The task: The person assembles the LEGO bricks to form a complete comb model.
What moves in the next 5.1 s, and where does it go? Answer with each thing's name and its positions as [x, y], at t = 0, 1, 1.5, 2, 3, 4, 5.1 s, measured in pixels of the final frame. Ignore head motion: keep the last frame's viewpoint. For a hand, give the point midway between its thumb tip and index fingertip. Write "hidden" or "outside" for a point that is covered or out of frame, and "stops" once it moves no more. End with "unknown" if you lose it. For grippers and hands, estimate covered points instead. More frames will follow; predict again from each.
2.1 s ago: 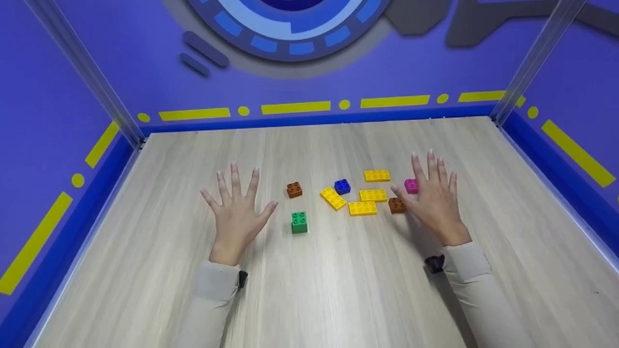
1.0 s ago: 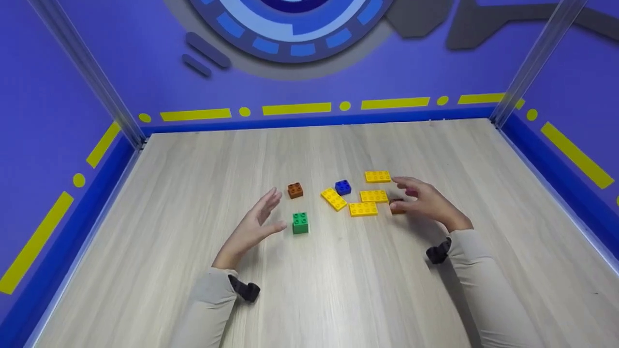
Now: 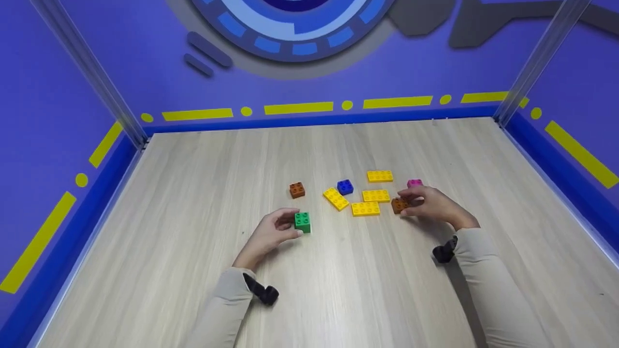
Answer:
green square brick: [303, 222] [305, 226] [310, 227] [314, 229] [314, 230] stops
brown square brick: [399, 205] [400, 206] [399, 206] [395, 207] [369, 209] [337, 217] [318, 223]
left hand: [304, 225] [308, 229] [312, 230] [316, 233] stops
right hand: [402, 207] [402, 210] [401, 210] [397, 210] [371, 212] [339, 222] [320, 230]

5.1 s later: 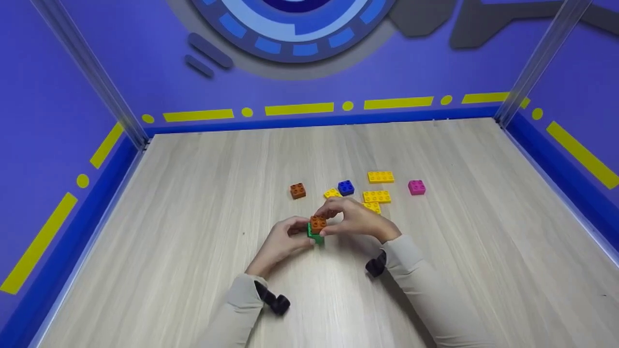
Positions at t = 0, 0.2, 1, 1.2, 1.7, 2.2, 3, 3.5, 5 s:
right hand: [321, 230] [320, 231] [319, 233] [319, 232] [320, 233] [320, 232] [320, 233] [321, 232] [359, 210]

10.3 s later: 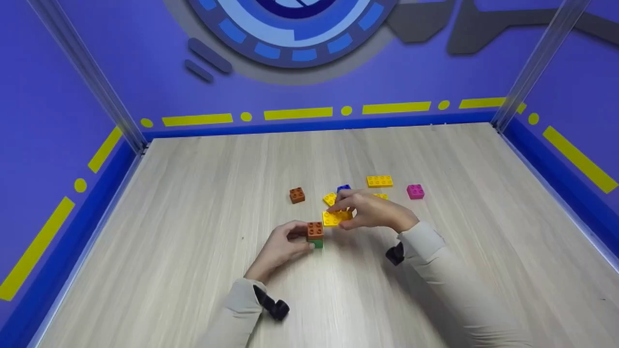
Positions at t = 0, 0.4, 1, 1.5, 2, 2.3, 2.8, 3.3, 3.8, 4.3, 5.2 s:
yellow flat 2x4 brick: [337, 217] [331, 220] [325, 223] stops
right hand: [337, 224] [331, 227] [325, 229] [324, 230] [321, 232] [321, 232] [322, 233] [322, 234] [321, 232] [327, 223] [352, 198]

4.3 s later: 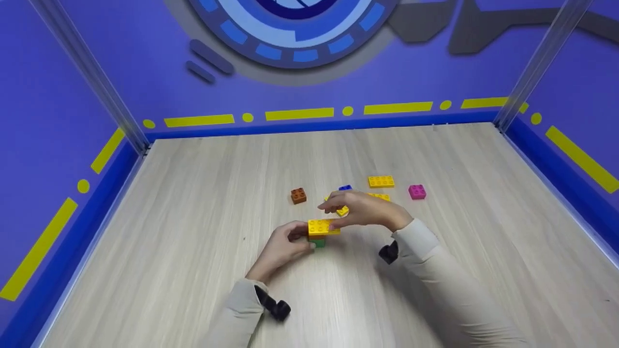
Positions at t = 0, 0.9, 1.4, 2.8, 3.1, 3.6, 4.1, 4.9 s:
blue square brick: [345, 189] [345, 189] [345, 189] [348, 196] [350, 197] [351, 198] [346, 197] [333, 198]
right hand: [328, 224] [353, 198] [351, 194] [351, 199] [353, 200] [354, 200] [349, 199] [334, 203]

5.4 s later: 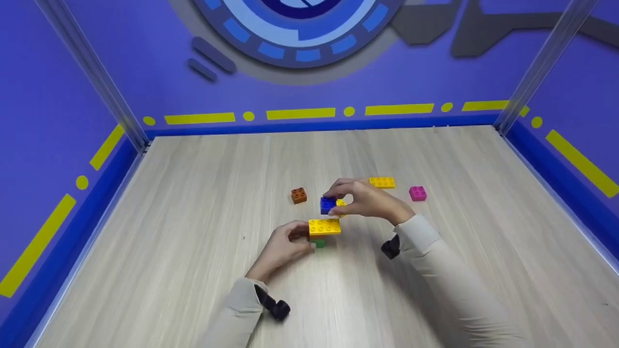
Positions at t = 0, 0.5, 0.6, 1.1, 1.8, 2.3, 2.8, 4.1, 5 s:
blue square brick: [328, 205] [323, 213] [322, 215] [319, 221] stops
right hand: [330, 211] [325, 219] [324, 220] [321, 225] stops

